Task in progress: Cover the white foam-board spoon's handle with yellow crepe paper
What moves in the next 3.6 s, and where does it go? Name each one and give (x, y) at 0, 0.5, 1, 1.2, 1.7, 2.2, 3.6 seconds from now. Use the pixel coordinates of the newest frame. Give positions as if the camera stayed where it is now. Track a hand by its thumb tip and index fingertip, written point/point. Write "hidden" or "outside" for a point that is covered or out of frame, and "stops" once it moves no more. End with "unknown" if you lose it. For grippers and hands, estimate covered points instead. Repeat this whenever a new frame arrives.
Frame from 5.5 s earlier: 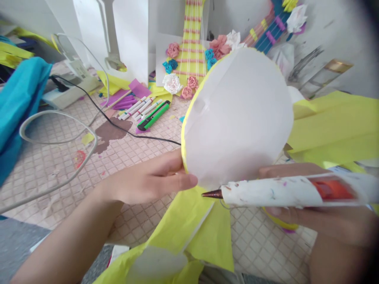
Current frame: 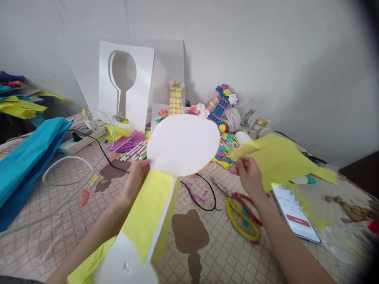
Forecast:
white foam-board spoon with yellow crepe paper: (160, 183) (174, 186) (178, 192) (178, 192) (181, 193) (181, 193) (181, 190)
thin wooden stick: (233, 162) (187, 179) (186, 180) (186, 180) (186, 181) (186, 182) (189, 180)
left hand: (153, 162)/(164, 153) (163, 160)/(178, 156) (175, 178)/(184, 168) (180, 187)/(185, 177) (183, 186)/(186, 179) (181, 183)/(187, 177) (183, 189)/(185, 180)
right hand: (236, 160)/(235, 161) (204, 188)/(196, 185) (201, 188)/(193, 185) (201, 188)/(192, 186) (206, 189)/(193, 185) (202, 192)/(191, 184) (206, 191)/(197, 184)

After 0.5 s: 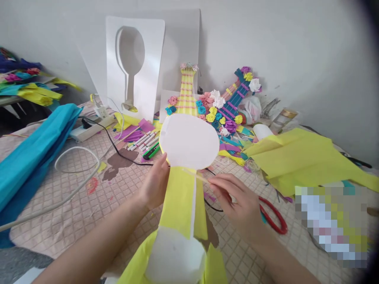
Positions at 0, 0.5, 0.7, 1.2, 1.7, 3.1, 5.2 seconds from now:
white foam-board spoon with yellow crepe paper: (182, 181) (185, 189) (186, 189) (189, 189) (189, 190) (189, 186) (129, 149)
left hand: (170, 153)/(187, 149) (183, 175)/(194, 163) (189, 185)/(195, 173) (192, 183)/(196, 175) (190, 180)/(196, 173) (191, 187)/(195, 176) (123, 151)/(133, 140)
right hand: (216, 188)/(208, 184) (213, 187)/(204, 183) (213, 187)/(203, 184) (219, 188)/(203, 183) (214, 190)/(202, 182) (218, 190)/(208, 182) (212, 144)/(209, 147)

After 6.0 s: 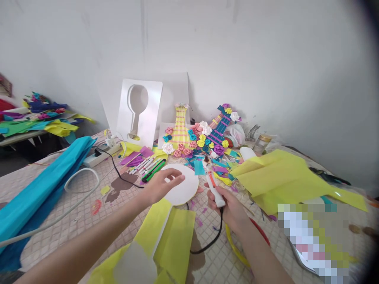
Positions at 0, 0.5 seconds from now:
left hand: (184, 176)/(186, 178) (191, 170)/(191, 175)

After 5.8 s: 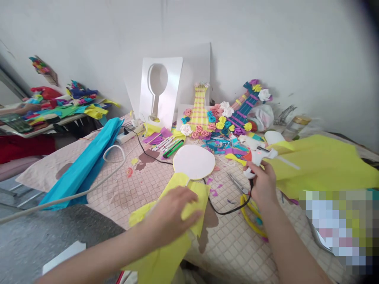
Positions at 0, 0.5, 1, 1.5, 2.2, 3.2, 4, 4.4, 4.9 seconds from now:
white foam-board spoon with yellow crepe paper: (179, 183) (176, 179) (132, 160) (127, 163) (182, 166) (188, 176) (182, 179) (185, 184) (187, 188)
white hot glue gun: (255, 153) (257, 154) (208, 147) (196, 150) hidden (200, 151) (200, 151) hidden hidden
left hand: (203, 220)/(201, 215) (172, 186)/(172, 183) (138, 173)/(136, 162) (133, 176)/(127, 166) (183, 177)/(179, 163) (192, 186)/(188, 173) (185, 188)/(191, 177) (191, 190)/(193, 180) (189, 194)/(197, 189)
right hand: (248, 162)/(255, 161) (252, 162)/(252, 165) (204, 152)/(205, 147) (196, 158)/(198, 155) (212, 169)/(195, 167) (209, 189)/(206, 186) (186, 212)/(185, 198) (232, 196)/(223, 184) (205, 199)/(200, 178)

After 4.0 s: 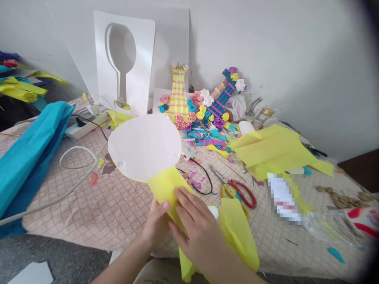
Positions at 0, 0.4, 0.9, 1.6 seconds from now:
white foam-board spoon with yellow crepe paper: (166, 184) (169, 187) (171, 193) (164, 191)
left hand: (169, 194)/(175, 178) (177, 194)/(177, 179) (174, 198)/(182, 189) (165, 197)/(173, 192)
right hand: (173, 221)/(170, 204) (221, 197)/(211, 184) (194, 203)/(186, 179) (196, 206)/(179, 194)

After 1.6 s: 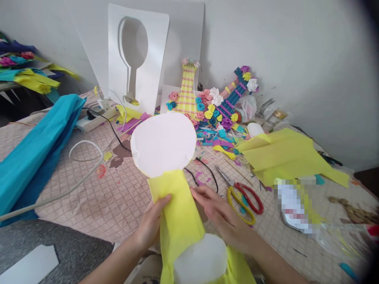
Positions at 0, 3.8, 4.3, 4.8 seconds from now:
white foam-board spoon with yellow crepe paper: (172, 189) (166, 201) (170, 206) (184, 192)
yellow-handled scissors: (236, 198) hidden (244, 274) (314, 263)
left hand: (172, 195)/(179, 190) (184, 187)/(184, 189) (181, 193)/(185, 194) (204, 173)/(205, 173)

